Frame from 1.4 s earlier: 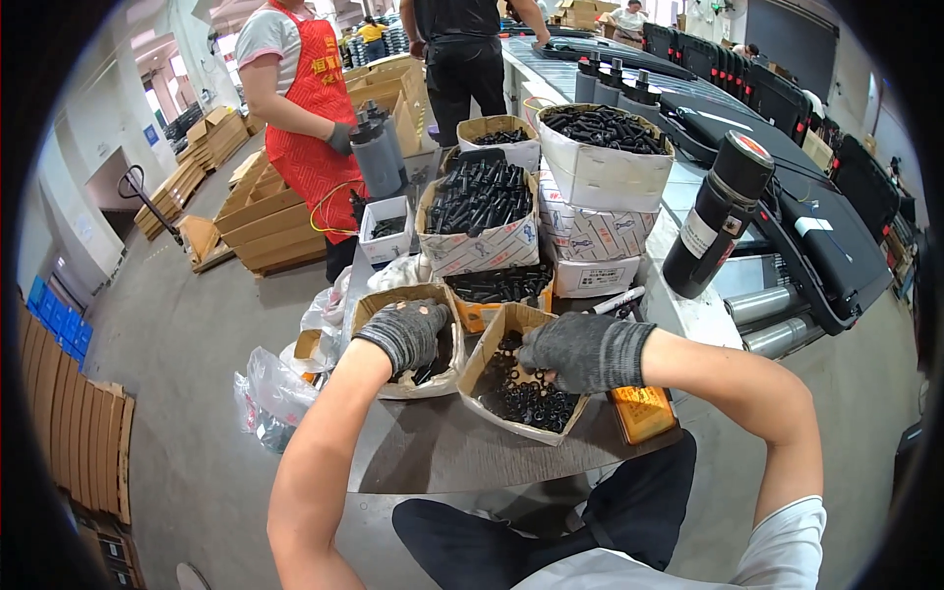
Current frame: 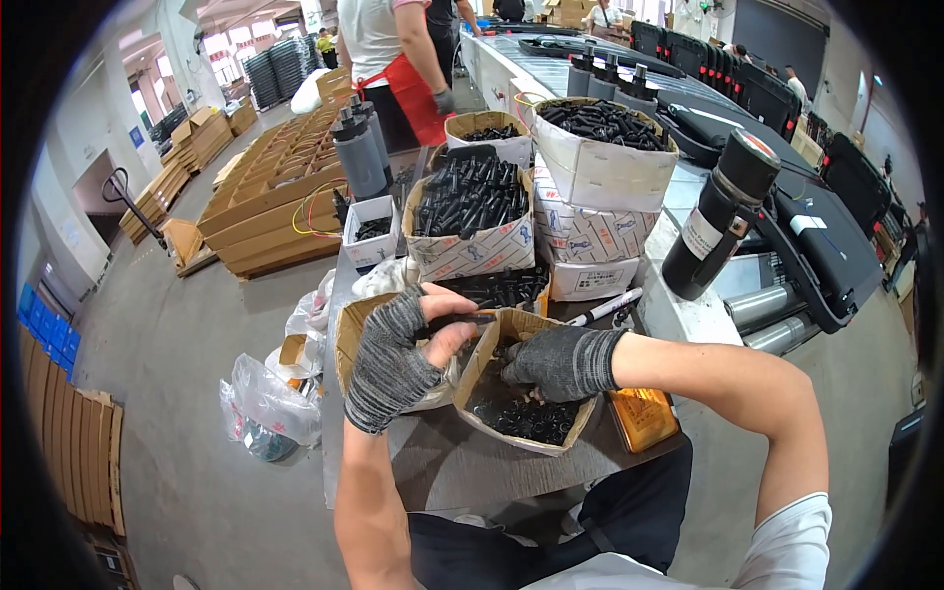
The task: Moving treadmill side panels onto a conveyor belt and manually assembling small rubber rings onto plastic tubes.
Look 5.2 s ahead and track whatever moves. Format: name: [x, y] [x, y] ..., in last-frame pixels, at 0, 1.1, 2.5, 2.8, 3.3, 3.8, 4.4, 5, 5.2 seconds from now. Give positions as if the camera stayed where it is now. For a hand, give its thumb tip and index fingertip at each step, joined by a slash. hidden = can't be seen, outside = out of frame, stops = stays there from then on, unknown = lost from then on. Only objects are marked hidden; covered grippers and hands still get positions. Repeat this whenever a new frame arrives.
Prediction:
bunch of small black plastic tubes: [460, 319] [472, 303] [464, 304] [443, 299] [473, 321] [470, 326] [501, 320] [512, 333] [490, 326]
left hand: [469, 331]/[473, 309] [469, 319]/[460, 301] [457, 305]/[454, 287] [447, 297]/[448, 280] [481, 323]/[485, 305] [483, 339]/[491, 321] [497, 341]/[503, 332] [508, 347]/[507, 344] [503, 344]/[504, 342]
right hand: [531, 393]/[522, 387] [523, 309]/[524, 298] [490, 313]/[476, 285] [516, 311]/[493, 285] [554, 388]/[531, 380] [552, 391]/[526, 394] [507, 306]/[493, 297] [500, 322]/[488, 318] [495, 319]/[488, 311]

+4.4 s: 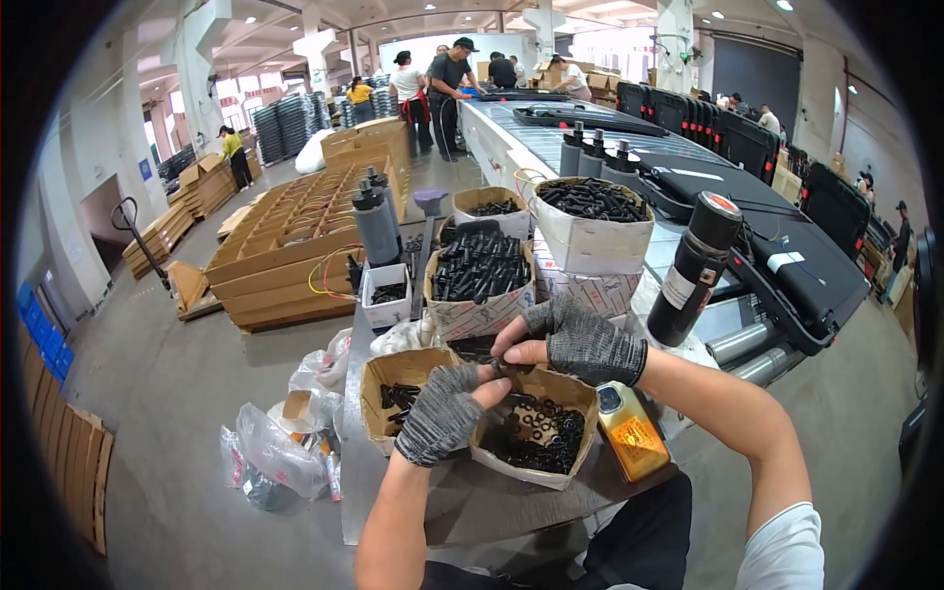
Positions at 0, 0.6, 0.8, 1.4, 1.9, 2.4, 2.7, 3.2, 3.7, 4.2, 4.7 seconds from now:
bunch of small black plastic tubes: [509, 369] [518, 379] [499, 375] hidden hidden [506, 361] [506, 344] [500, 233] hidden hidden hidden
left hand: [505, 386]/[509, 380] [515, 392]/[513, 391] [510, 390]/[510, 389] [509, 382]/[507, 367] [506, 362]/[506, 343] [492, 362]/[489, 344] [484, 356]/[480, 330] [478, 358]/[479, 337] [488, 363]/[493, 347] [486, 369]/[488, 357] [532, 409]/[553, 382]
right hand: [514, 355]/[502, 349] [509, 368]/[497, 367] [504, 367]/[497, 361] [510, 373]/[504, 357] [514, 355]/[504, 341] [510, 353]/[502, 339] [512, 323]/[501, 315] [509, 233]/[499, 237] [506, 239]/[505, 234] [515, 265]/[508, 259] [588, 440]/[553, 421]

